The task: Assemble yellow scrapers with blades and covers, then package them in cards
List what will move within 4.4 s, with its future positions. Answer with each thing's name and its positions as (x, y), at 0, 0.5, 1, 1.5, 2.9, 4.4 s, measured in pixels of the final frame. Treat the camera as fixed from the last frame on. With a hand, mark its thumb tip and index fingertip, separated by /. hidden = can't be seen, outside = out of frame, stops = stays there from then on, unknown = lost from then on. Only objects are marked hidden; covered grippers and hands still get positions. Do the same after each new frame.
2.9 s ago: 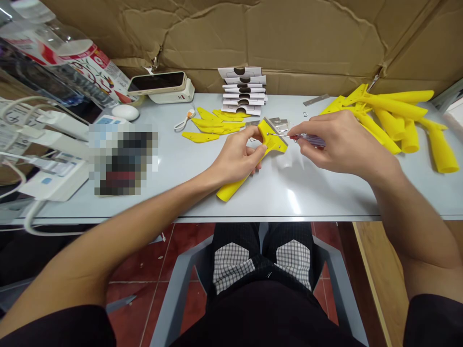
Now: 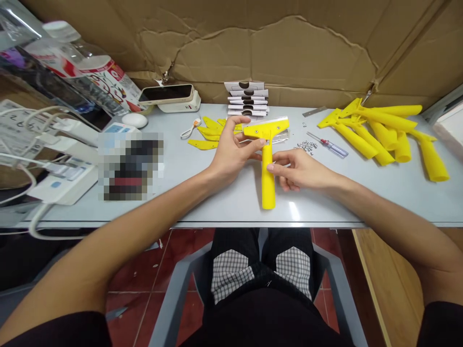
yellow scraper with blade and cover: (268, 162) (273, 157) (277, 153) (278, 152) (329, 104) (282, 147)
black and white packaging card: (245, 86) (245, 86) (241, 72) (239, 60) (278, 149) (279, 160)
left hand: (268, 142)/(250, 124) (230, 85)/(217, 81) unknown
right hand: (257, 173)/(264, 174) (262, 166)/(273, 166) (265, 161)/(275, 162) (267, 157)/(277, 160) (318, 99)/(323, 110) (279, 142)/(289, 145)

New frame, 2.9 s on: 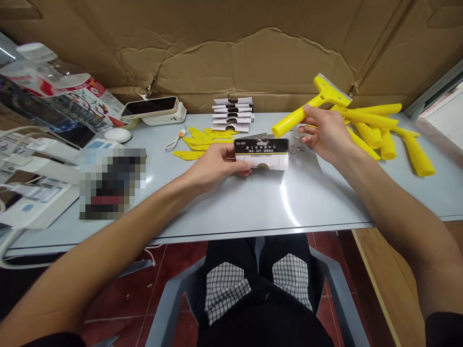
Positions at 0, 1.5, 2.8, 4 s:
yellow scraper with blade and cover: (310, 107) (265, 152) (255, 171) (273, 194)
black and white packaging card: (262, 154) (264, 166) (243, 137) (260, 164)
left hand: (257, 166)/(253, 162) (264, 175)/(257, 152) (242, 143)/(224, 130) (257, 165)/(259, 161)
right hand: (299, 103)/(305, 113) (262, 147)/(273, 149) (256, 155)/(268, 136) (277, 171)/(269, 170)

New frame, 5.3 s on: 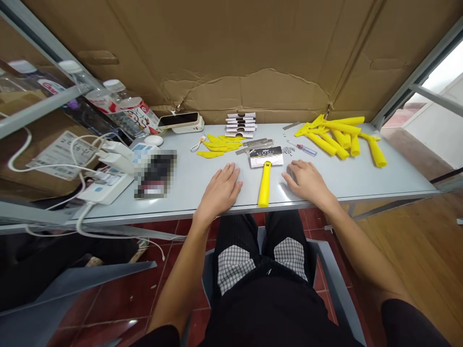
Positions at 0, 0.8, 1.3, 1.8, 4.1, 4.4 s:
yellow scraper with blade and cover: (265, 177) (269, 168) (278, 182) (324, 194) hidden hidden
black and white packaging card: (266, 157) (259, 160) (265, 160) (311, 182) (373, 127) (373, 127)
right hand: (282, 175)/(287, 169) (271, 174)/(260, 173) (272, 174)/(264, 171) (327, 196)/(311, 190) unknown

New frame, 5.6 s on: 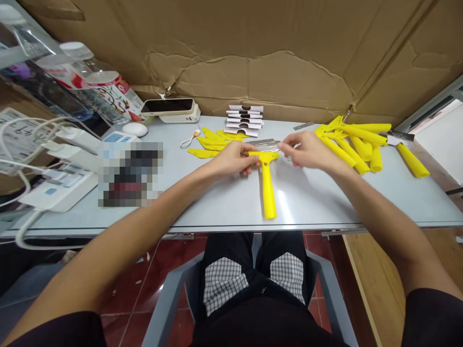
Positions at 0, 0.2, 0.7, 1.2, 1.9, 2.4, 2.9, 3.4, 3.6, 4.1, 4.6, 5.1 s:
yellow scraper handle: (267, 181) (270, 186) (281, 188) (275, 177) (281, 190) (280, 188) (280, 188) (280, 188) (280, 188) (281, 191) (281, 190) (278, 191)
left hand: (260, 160)/(264, 158) (258, 163)/(261, 160) (268, 163)/(266, 160) (260, 153)/(261, 143) (262, 162)/(261, 161) (186, 94)/(204, 101) (196, 98)/(207, 113) (191, 93)/(208, 111) (213, 102)/(214, 116) (253, 161)/(251, 156) (262, 171)/(258, 165) (259, 170)/(257, 166)
right hand: (276, 148)/(282, 156) (287, 141)/(289, 145) (270, 171)/(275, 161) (269, 166)/(272, 158) (281, 165)/(282, 161) (371, 104)/(345, 118) (340, 112)/(330, 121) (347, 111)/(327, 117) (331, 114)/(326, 125) (282, 163)/(285, 166) (278, 165)/(280, 168) (278, 150)/(273, 146)

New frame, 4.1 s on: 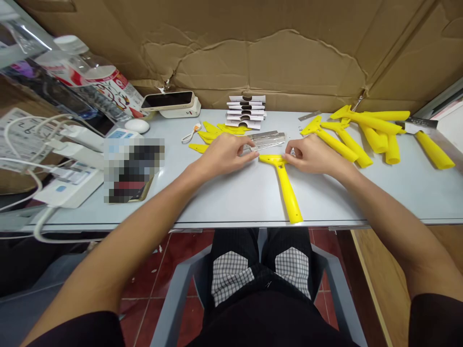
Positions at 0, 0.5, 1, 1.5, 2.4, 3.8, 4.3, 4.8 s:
yellow scraper handle: (286, 185) (285, 185) (282, 185) (273, 186) (274, 187) (274, 189) (272, 191) (270, 190)
metal scraper blade: hidden hidden (266, 139) (268, 141) (269, 142) (268, 146) stops
left hand: (255, 154)/(254, 150) (265, 165)/(261, 159) (262, 164)/(260, 160) (267, 158)/(262, 153) (266, 149)/(263, 147) (268, 151)/(265, 149) (259, 151)/(257, 155) (258, 149)/(258, 153)
right hand: (285, 156)/(289, 160) (282, 159)/(284, 162) (282, 142)/(276, 139) (281, 139)/(284, 138) (277, 150)/(284, 147) (276, 152)/(281, 151) (273, 153)/(279, 150) (277, 153)/(281, 145)

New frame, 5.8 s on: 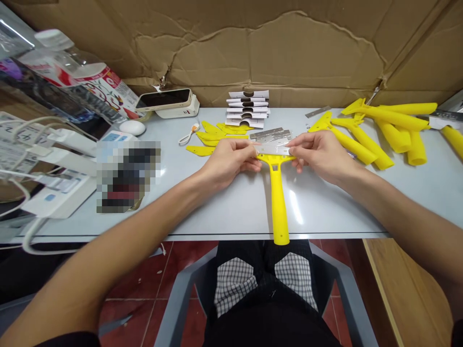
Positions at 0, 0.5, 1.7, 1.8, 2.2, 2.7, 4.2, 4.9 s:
flat yellow blade cover: (200, 150) (200, 150) (200, 150) (200, 150) (209, 150) (209, 143) (247, 139) (280, 148)
left hand: (263, 153)/(261, 152) (243, 130)/(236, 132) (251, 149)/(249, 151) (236, 136)/(237, 134) (209, 155)/(210, 152) (200, 150)/(209, 145) (234, 137)/(231, 131) (266, 147)/(259, 145)

